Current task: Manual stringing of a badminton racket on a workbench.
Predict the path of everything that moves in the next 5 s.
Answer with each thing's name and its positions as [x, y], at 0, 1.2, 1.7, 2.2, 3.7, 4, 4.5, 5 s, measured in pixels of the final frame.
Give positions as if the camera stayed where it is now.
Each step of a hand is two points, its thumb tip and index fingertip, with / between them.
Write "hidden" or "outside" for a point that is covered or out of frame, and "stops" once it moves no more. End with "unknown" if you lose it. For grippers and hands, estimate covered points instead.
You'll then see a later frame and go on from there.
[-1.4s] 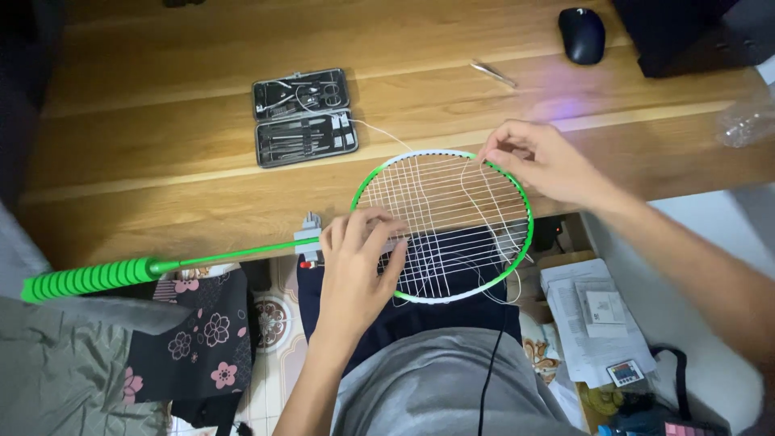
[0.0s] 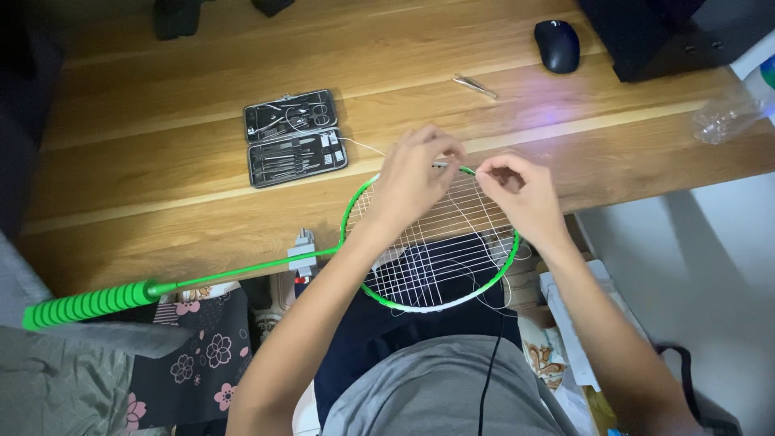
white racket string: [477, 194] [471, 194] [463, 195] [459, 196] [455, 191] [463, 178] [475, 170] [468, 195]
left hand: [456, 167]/[461, 156] [455, 172]/[459, 163] [457, 172]/[458, 163] [457, 172]/[460, 164] [464, 137]/[466, 143] [444, 51]/[457, 72] [439, 115]/[452, 100] [478, 158]/[468, 155]
right hand: [480, 178]/[481, 172] [476, 181]/[485, 179] [470, 181]/[482, 182] [470, 177]/[478, 175] [471, 173]/[473, 158] [473, 164]/[467, 165] [504, 141]/[490, 148] [505, 230]/[489, 233]

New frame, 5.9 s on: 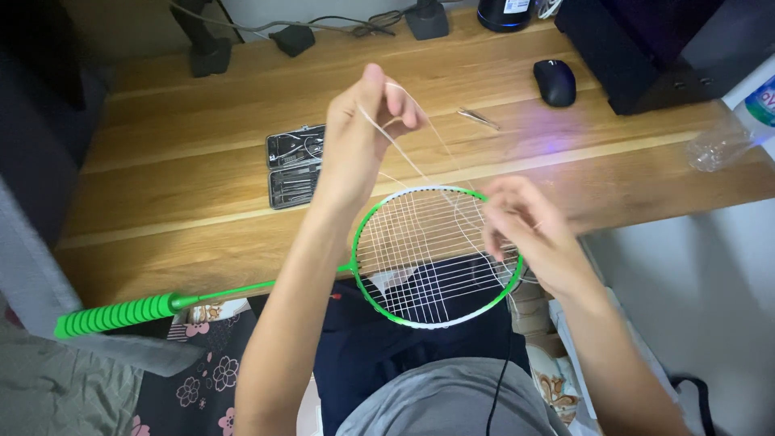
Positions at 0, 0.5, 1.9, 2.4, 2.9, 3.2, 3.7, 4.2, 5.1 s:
white racket string: [424, 179] [397, 135] [456, 273] [435, 268] [425, 222] [442, 155] [441, 171] [474, 179] [508, 155]
left hand: [371, 70]/[396, 117] [304, 86]/[349, 156] [477, 239]/[488, 254] [448, 176]/[473, 189] [449, 132]/[437, 153] [428, 127]/[421, 148] [443, 102]/[432, 116] [467, 189]/[439, 178] [501, 151]/[510, 141]
right hand: [494, 212]/[486, 202] [465, 201]/[459, 191] [436, 400]/[470, 400] unknown

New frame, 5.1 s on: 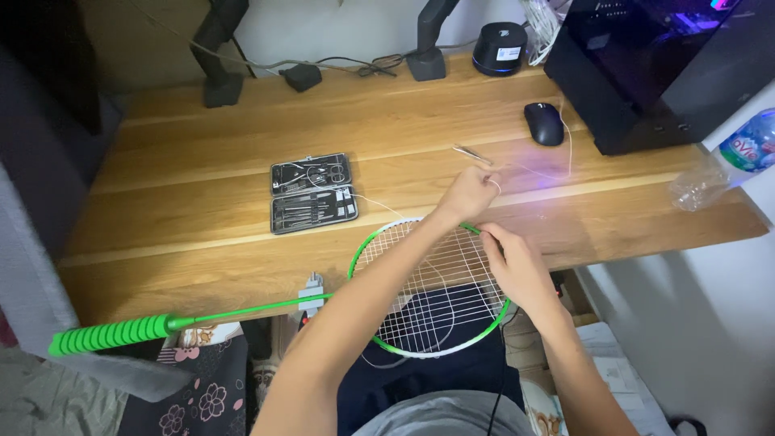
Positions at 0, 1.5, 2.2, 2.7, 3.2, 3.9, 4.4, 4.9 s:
white racket string: [499, 188] [379, 173] [371, 289] [439, 346] [577, 273] [454, 345] [519, 280] [557, 279]
left hand: [492, 184]/[501, 175] [380, 109]/[401, 153] [329, 258]/[361, 288] [415, 369]/[401, 387] [313, 320]/[320, 343] [452, 343]/[445, 344] [308, 268]/[303, 286] [321, 312]/[317, 344]
right hand: [484, 235]/[477, 226] [433, 253]/[439, 212] [670, 317]/[658, 294] [457, 341]/[468, 329] [743, 259]/[720, 275] [459, 358]/[456, 317] [624, 297]/[614, 298] unknown

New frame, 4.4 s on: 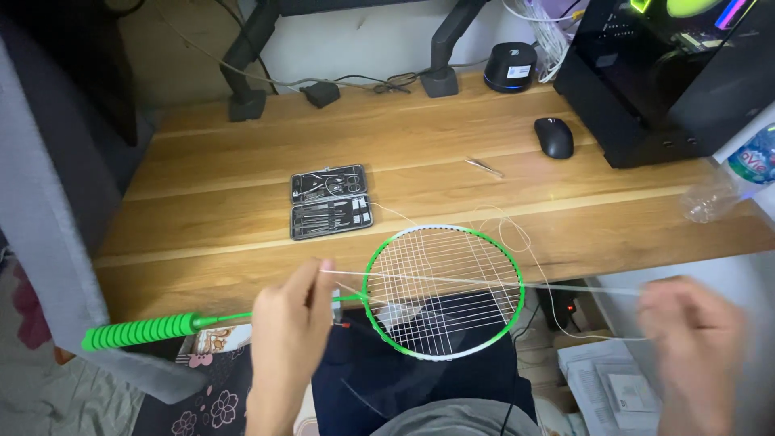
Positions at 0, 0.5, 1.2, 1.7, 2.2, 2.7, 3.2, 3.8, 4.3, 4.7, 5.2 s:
white racket string: [533, 286] [571, 283] [534, 311] [504, 341] [518, 371] [506, 360] [535, 304] [487, 229] [485, 217] [481, 220] [476, 222]
left hand: [330, 267]/[324, 285] [341, 310]/[336, 342] [460, 354]/[444, 380] [487, 350]/[494, 339] [497, 411]/[505, 412] [500, 368]/[492, 374] [492, 343]/[487, 348] [472, 247]/[468, 247] [458, 222]/[458, 219] [464, 223]/[465, 219] [470, 218]/[470, 218]

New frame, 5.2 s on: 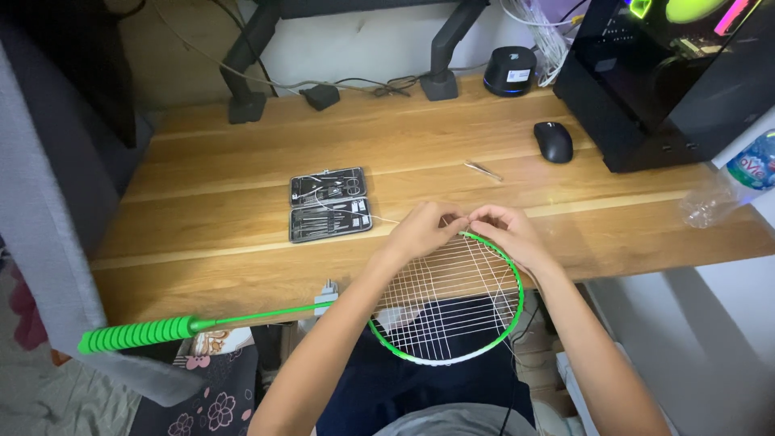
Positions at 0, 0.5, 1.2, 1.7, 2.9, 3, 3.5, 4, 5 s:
white racket string: [472, 226] [470, 226] [470, 227] [471, 226] [473, 226] [473, 226] [473, 226] [499, 239] [496, 241]

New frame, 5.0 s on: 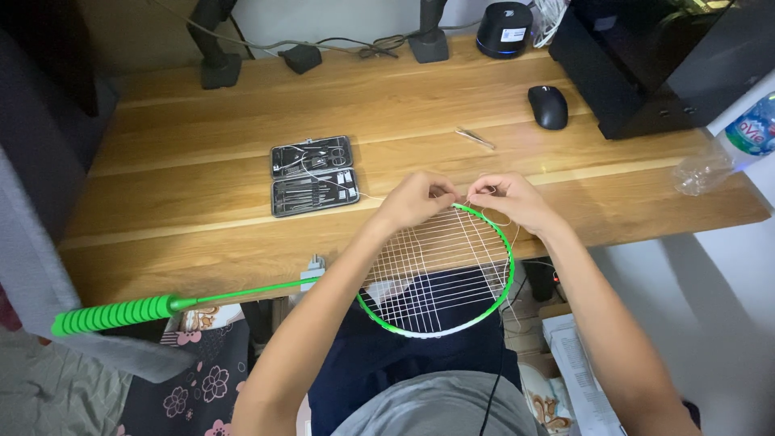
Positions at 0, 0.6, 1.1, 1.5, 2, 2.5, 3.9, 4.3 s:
white racket string: [490, 213] [489, 213] [491, 215] [491, 216] [492, 218] [493, 218] [492, 204] [466, 201]
left hand: [454, 197]/[459, 198] [454, 198]/[458, 198] [454, 198]/[457, 200] [453, 198]/[458, 199] [453, 197]/[457, 198] [456, 200]/[461, 199] [458, 214]/[467, 210] [458, 212]/[466, 209]
right hand: [469, 201]/[467, 203] [468, 202]/[464, 203] [468, 200]/[466, 203] [468, 200]/[466, 202] [466, 200]/[462, 202] [467, 200]/[462, 202] [484, 151]/[478, 146] [485, 219]/[472, 201]

